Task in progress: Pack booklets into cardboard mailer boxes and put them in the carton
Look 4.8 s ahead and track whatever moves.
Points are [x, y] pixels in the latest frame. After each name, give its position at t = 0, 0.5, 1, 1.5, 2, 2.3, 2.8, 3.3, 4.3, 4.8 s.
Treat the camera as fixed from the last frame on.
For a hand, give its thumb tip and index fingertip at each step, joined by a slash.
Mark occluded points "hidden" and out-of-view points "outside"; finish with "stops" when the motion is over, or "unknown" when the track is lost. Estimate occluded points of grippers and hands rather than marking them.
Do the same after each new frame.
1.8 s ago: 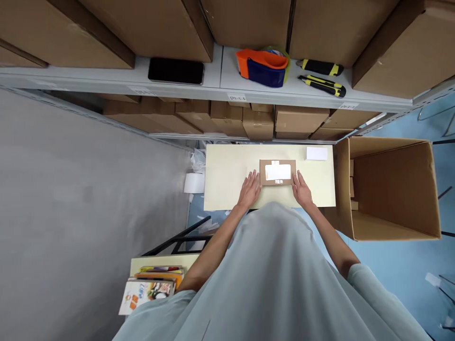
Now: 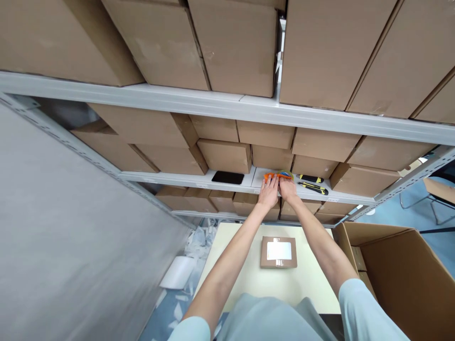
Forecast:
orange and blue tape dispenser: [278, 177] [284, 256] [291, 279] [297, 284] [305, 292] [314, 300] [325, 276] [317, 265] [310, 260] [309, 263]
left hand: [274, 194]/[279, 176] [271, 252]/[272, 243] [279, 263]/[281, 258] [288, 265]/[290, 263] [293, 274]/[293, 276] [297, 281]/[296, 283] [297, 282]/[294, 285] [291, 272]/[289, 275] [288, 264]/[288, 265] unknown
right hand: [280, 184]/[280, 181] [284, 265]/[287, 261] [291, 289]/[295, 287] [298, 295]/[300, 290] [309, 305]/[311, 301] [319, 315]/[323, 312] [326, 289]/[327, 283] [318, 274]/[317, 265] [311, 268]/[309, 260] [311, 272]/[308, 264]

